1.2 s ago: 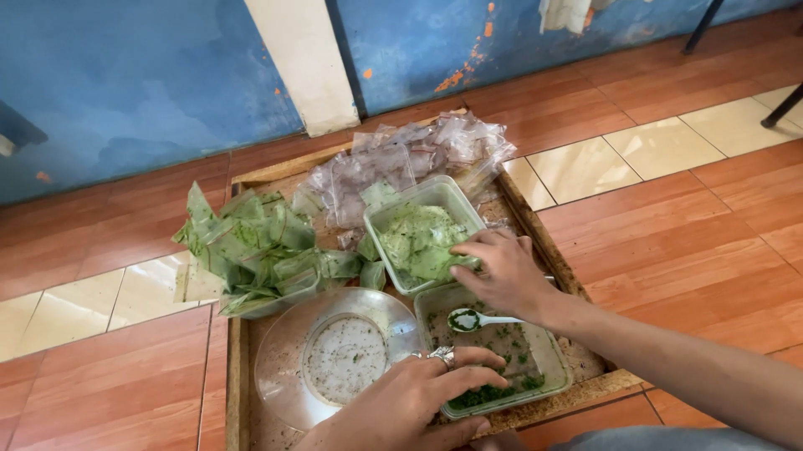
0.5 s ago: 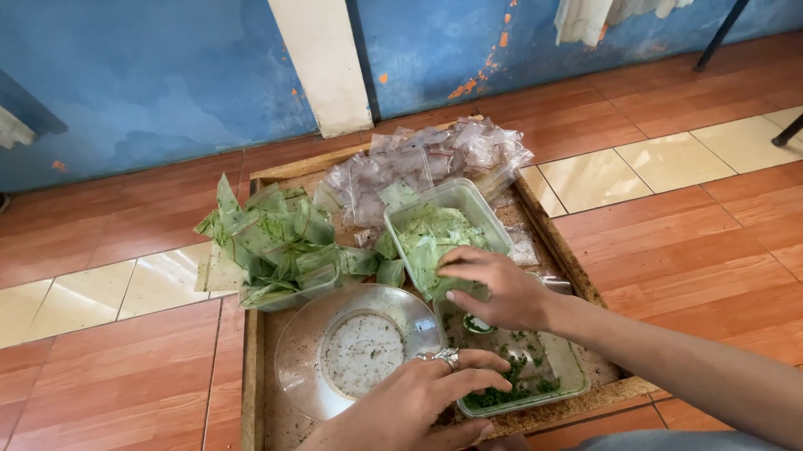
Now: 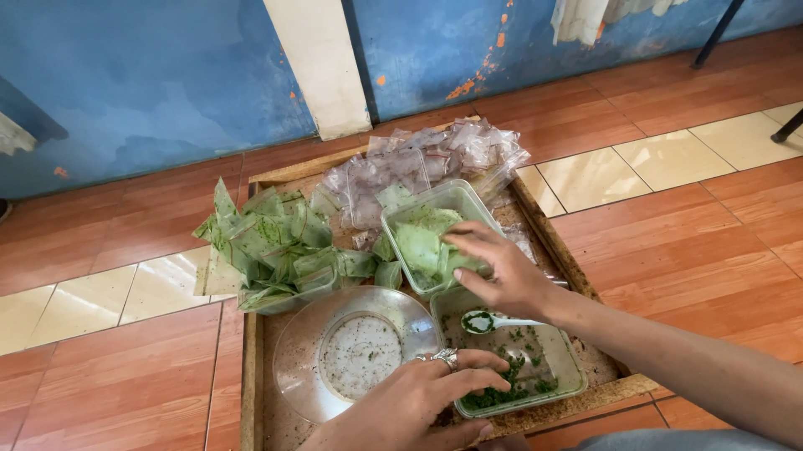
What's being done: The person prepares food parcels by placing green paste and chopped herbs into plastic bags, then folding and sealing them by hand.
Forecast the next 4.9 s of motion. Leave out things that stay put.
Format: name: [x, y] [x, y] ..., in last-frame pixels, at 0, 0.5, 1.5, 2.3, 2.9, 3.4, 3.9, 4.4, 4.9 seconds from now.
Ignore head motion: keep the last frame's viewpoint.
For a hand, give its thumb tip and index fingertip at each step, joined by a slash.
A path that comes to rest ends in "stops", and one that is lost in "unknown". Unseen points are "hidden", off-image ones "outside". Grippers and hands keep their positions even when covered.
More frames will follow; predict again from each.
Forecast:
small green-stained plastic bag: [439, 257] [442, 289] [463, 316] [431, 335] [441, 334] [458, 334] [463, 324] [475, 356] [470, 355]
left hand: [491, 420]/[512, 388] [478, 349]/[423, 259] [484, 335]/[460, 285] [470, 365]/[441, 286] [467, 360]/[451, 294] [484, 361]/[470, 299] [494, 350]/[469, 295] [516, 387]/[491, 333] [513, 386]/[483, 359]
right hand: [456, 274]/[439, 242] [475, 282]/[454, 277] [498, 312]/[469, 284] [450, 324]/[435, 327] [456, 325]/[454, 338] [480, 317]/[475, 309] [485, 307]/[478, 291] [471, 340]/[483, 324] [468, 336]/[476, 327]

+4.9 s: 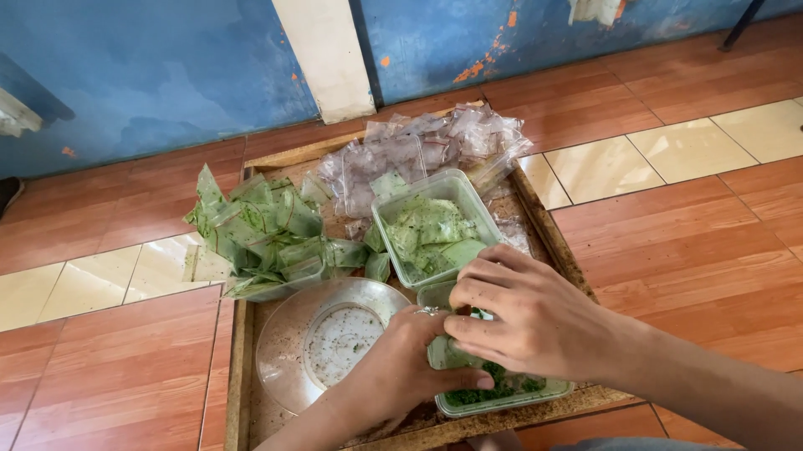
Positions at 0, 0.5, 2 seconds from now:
small green-stained plastic bag: [449, 351] [437, 318] [444, 330]
left hand: [492, 383]/[463, 354] [467, 343]/[462, 297] [475, 362]/[471, 311]
right hand: [448, 331]/[455, 322] [485, 300]/[471, 291] [516, 322]/[536, 345]

